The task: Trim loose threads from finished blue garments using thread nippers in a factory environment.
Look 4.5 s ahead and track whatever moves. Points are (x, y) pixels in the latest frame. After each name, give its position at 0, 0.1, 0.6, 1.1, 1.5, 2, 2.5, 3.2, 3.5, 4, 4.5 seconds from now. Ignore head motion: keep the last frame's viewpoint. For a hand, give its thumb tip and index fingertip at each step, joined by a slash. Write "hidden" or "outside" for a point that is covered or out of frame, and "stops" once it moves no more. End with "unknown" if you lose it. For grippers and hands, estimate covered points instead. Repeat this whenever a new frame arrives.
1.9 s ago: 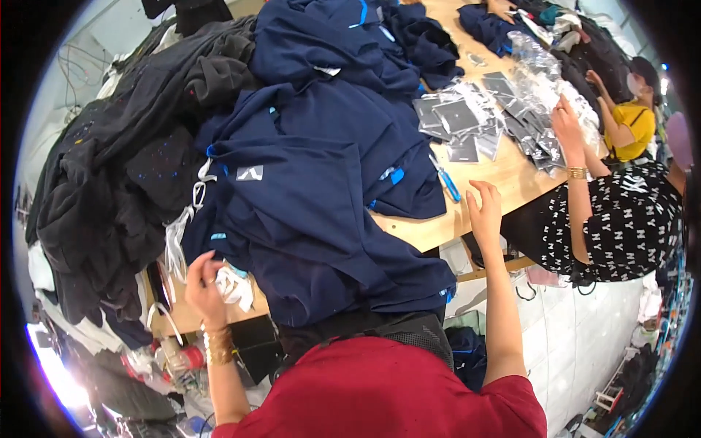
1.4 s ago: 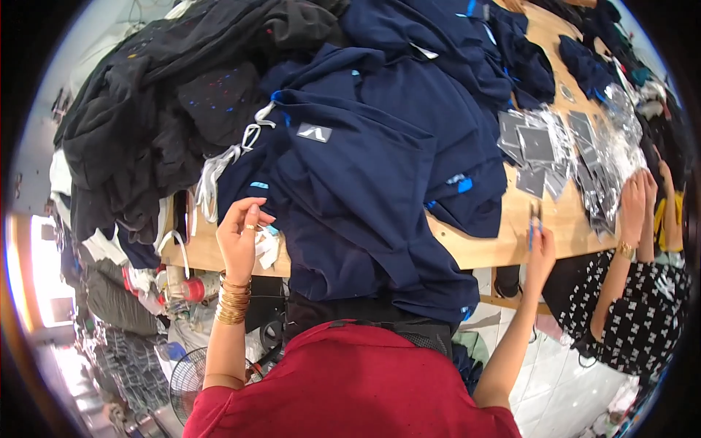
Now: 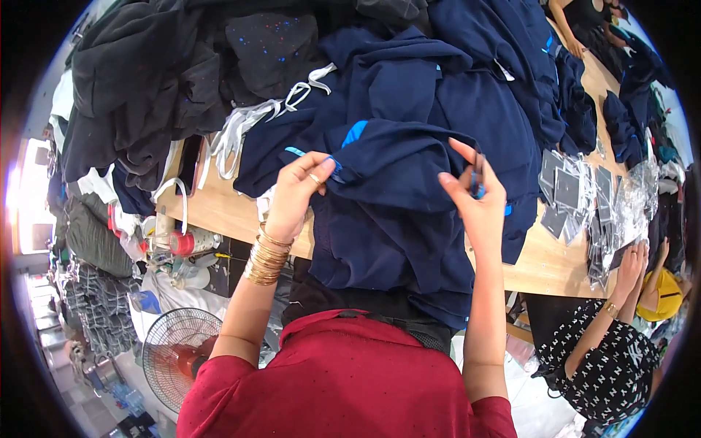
blue thread nippers: (478, 175) (451, 166) (436, 161) (475, 172) (459, 206) (487, 216) (502, 214) (478, 294) (579, 291) (552, 215) (539, 254)
navy shorts with blue stripe: (389, 203) (391, 202) (387, 213) (394, 212) (399, 221) (409, 225) (411, 238) (391, 214) (431, 243) (400, 188) (388, 193)
left hand: (330, 164)/(337, 164) (340, 168)/(347, 168) (375, 182)/(382, 178) (406, 211)/(410, 204) (415, 223)/(414, 218) (448, 227)/(447, 223) (459, 239)/(456, 230) (386, 208)/(402, 181) (393, 177)/(393, 166) (296, 82)/(298, 66) (370, 286)/(403, 277)
right hand: (444, 178)/(455, 145) (416, 176)/(427, 133) (405, 176)/(405, 167) (444, 167)/(446, 164) (428, 214)/(428, 208) (461, 217)/(455, 217) (476, 225)/(471, 236) (464, 293)/(475, 286) (564, 278)/(563, 277) (547, 207)/(546, 204) (532, 261)/(550, 252)

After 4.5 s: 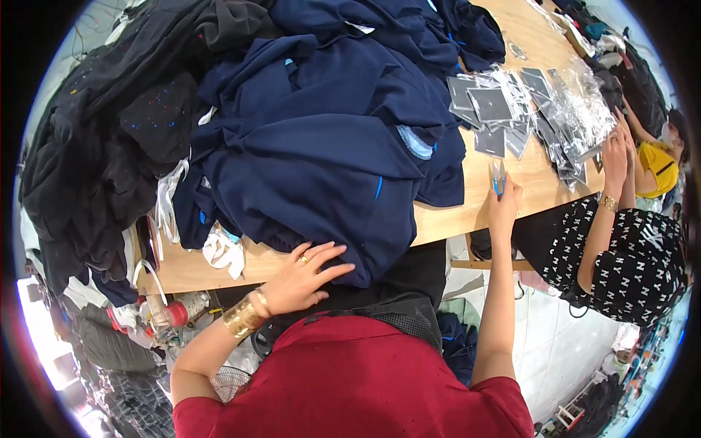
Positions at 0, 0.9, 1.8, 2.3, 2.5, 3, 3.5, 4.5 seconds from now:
blue thread nippers: (497, 181) (496, 186) (496, 186) (496, 186) (496, 186) (496, 186) (490, 173) (447, 206)
navy shorts with blue stripe: (312, 192) (320, 184) (293, 12) (286, 30) (349, 70) (421, 110) (364, 154) (356, 158)
left hand: (324, 284)/(347, 264) (329, 252)/(342, 238) unknown
right hand: (492, 191)/(507, 174) (352, 266)/(352, 237) unknown

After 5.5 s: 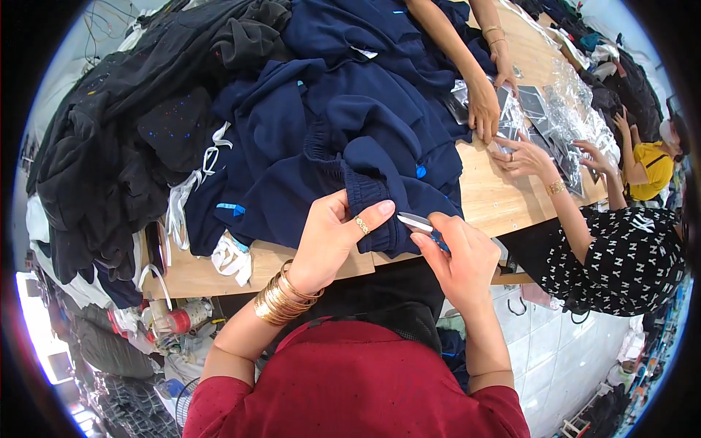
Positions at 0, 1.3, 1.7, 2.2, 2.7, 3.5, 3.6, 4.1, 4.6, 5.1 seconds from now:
blue thread nippers: (424, 229) (427, 187) (459, 210) (484, 227) (317, 228) (244, 237) (245, 236) (151, 216) (172, 185) (128, 304)
navy shorts with blue stripe: (350, 175) (342, 171) (340, 201) (251, 325) (346, 304) (330, 274) (331, 272) (255, 246) (254, 245) (212, 322)
bundle of navy garments: (356, 28) (356, 28) (356, 28) (356, 28) (356, 28) (360, 17) (358, 15) (331, 85) (350, 80) (309, 137)
left hand: (387, 204)/(388, 203) (381, 239)/(370, 203) (251, 277)/(246, 206) (234, 315)/(234, 212) (326, 231)/(342, 228) (241, 239)/(256, 232) (243, 237)/(259, 229) (130, 220)/(156, 198) (155, 196)/(172, 177) (105, 317)/(113, 300)
right hand: (412, 237)/(431, 220) (410, 176)/(414, 176) (447, 211)/(458, 199) (471, 225)/(472, 216) (331, 253)/(333, 210) (381, 43)/(378, 12) (381, 33)/(382, 15) (325, 144)/(317, 106) (347, 118)/(356, 96) (290, 201)/(288, 164)

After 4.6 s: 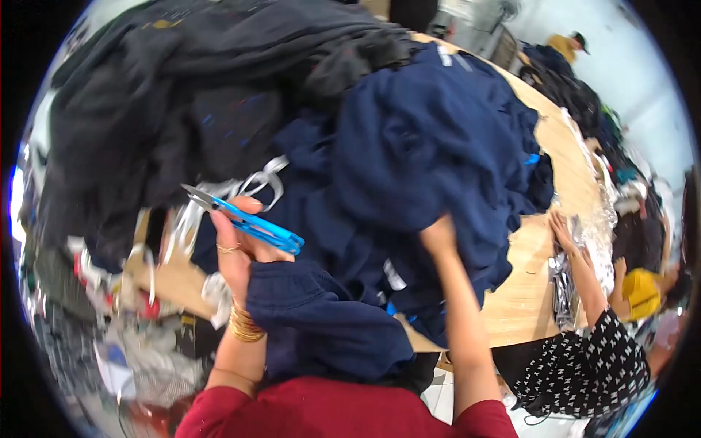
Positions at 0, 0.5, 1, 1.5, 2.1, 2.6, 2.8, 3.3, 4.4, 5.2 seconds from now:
blue thread nippers: (245, 221) (133, 329) (391, 119) (340, 135) (346, 132) (356, 127) (341, 128) (345, 134) (244, 147) (408, 302)
navy shorts with blue stripe: (323, 323) (253, 387) (357, 298) (399, 251) (407, 244) (386, 252) (376, 246) (386, 233) (337, 303) (331, 388)
bundle of navy garments: (422, 153) (378, 197) (414, 123) stops
navy garment with blue panel: (537, 181) (537, 181) (537, 181) (535, 178) (522, 181) (519, 263) (514, 238) (514, 238) hidden hidden
navy garment with blue trim: hidden hidden (512, 88) (512, 88) (512, 88) (512, 88) (512, 88) (509, 115) (515, 266) (515, 266)
left hand: (207, 212)/(238, 201) (97, 328)/(114, 317) (387, 112)/(409, 118) (331, 122)/(350, 127) (339, 121)/(356, 124) (344, 117)/(362, 120) (332, 116)/(351, 118) (337, 120)/(350, 121) (226, 142)/(257, 120) (363, 311)/(391, 275)
right hand: (419, 202)/(433, 181) (368, 286)/(382, 251) (487, 234)/(489, 201) (504, 131)/(536, 124) (528, 172)/(529, 166) (489, 279)/(509, 263) (515, 271)/(525, 263) (494, 139)/(525, 132) (455, 202)/(485, 180) (391, 333)/(383, 319)

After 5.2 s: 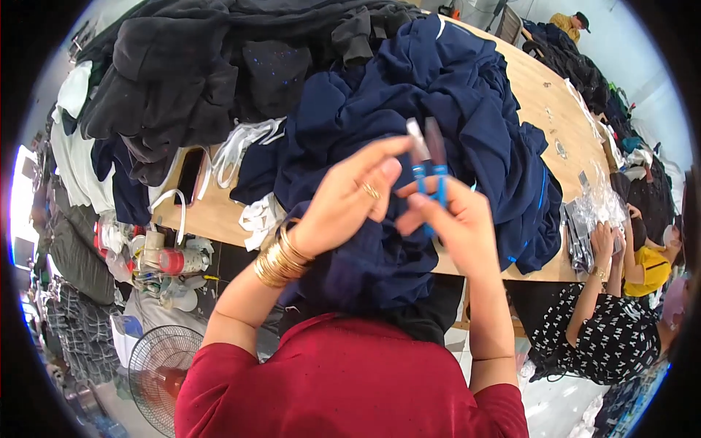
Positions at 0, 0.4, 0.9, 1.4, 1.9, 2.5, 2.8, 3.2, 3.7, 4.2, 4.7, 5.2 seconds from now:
blue thread nippers: (428, 173) (426, 212) (612, 264) (587, 170) (550, 103) (573, 184) (556, 183) (553, 271) (558, 214) (533, 146) (503, 234) (564, 197)
navy shorts with blue stripe: (361, 257) (360, 263) (443, 283) (583, 49) (423, 170) (418, 179) (427, 185) (420, 188) (413, 185) (409, 179) (403, 184) (404, 191)
left hand: (393, 156)/(413, 145) (428, 162)/(437, 155) (392, 318)/(378, 273) (579, 201)/(545, 155) (348, 231)/(353, 217) (265, 222)/(280, 196) (271, 209)/(285, 194) (299, 219)/(312, 198) (322, 237)/(324, 200) (300, 193)/(310, 187) (273, 203)/(285, 187) (261, 171)/(283, 168)
right hand: (416, 203)/(408, 193) (395, 255)/(381, 219) (577, 266)/(587, 253) unknown

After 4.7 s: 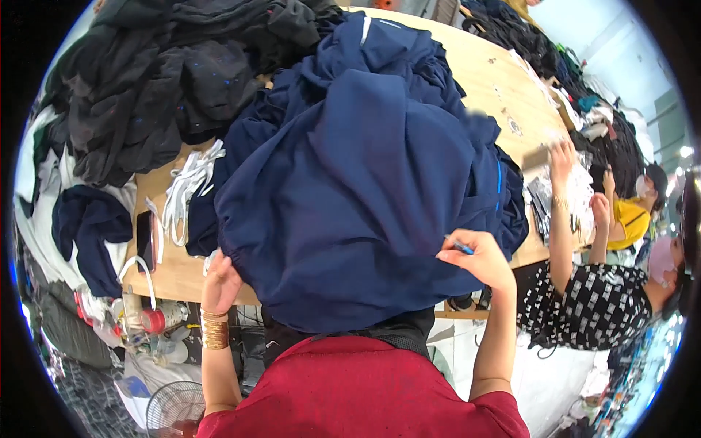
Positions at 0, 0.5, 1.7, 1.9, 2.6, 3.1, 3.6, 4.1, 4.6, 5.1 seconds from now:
blue thread nippers: (460, 246) (521, 196) (531, 240) (519, 242) (512, 266) (494, 262) (273, 260) (196, 257) (188, 254) (188, 254)
navy shorts with blue stripe: (350, 208) (354, 213) (382, 197) (382, 199) (378, 208) (375, 188) (375, 188) (375, 188) (382, 177) (412, 162)
left hand: (226, 259)/(234, 238) (207, 231)/(228, 221) (271, 235)/(279, 216) (268, 222)/(278, 211) (242, 222)/(250, 207) (313, 236)/(315, 219) (270, 262)/(283, 254) (189, 247)/(180, 244) (312, 223)/(296, 211) (246, 259)/(226, 252)
right hand: (446, 249)/(448, 249) (496, 187)/(492, 177) (518, 234)/(514, 230) (500, 232)/(499, 226) (503, 266)/(510, 259) (492, 259)/(490, 240) (291, 286)/(271, 251) (380, 236)/(371, 226) (377, 237)/(381, 206) (461, 230)/(463, 208)

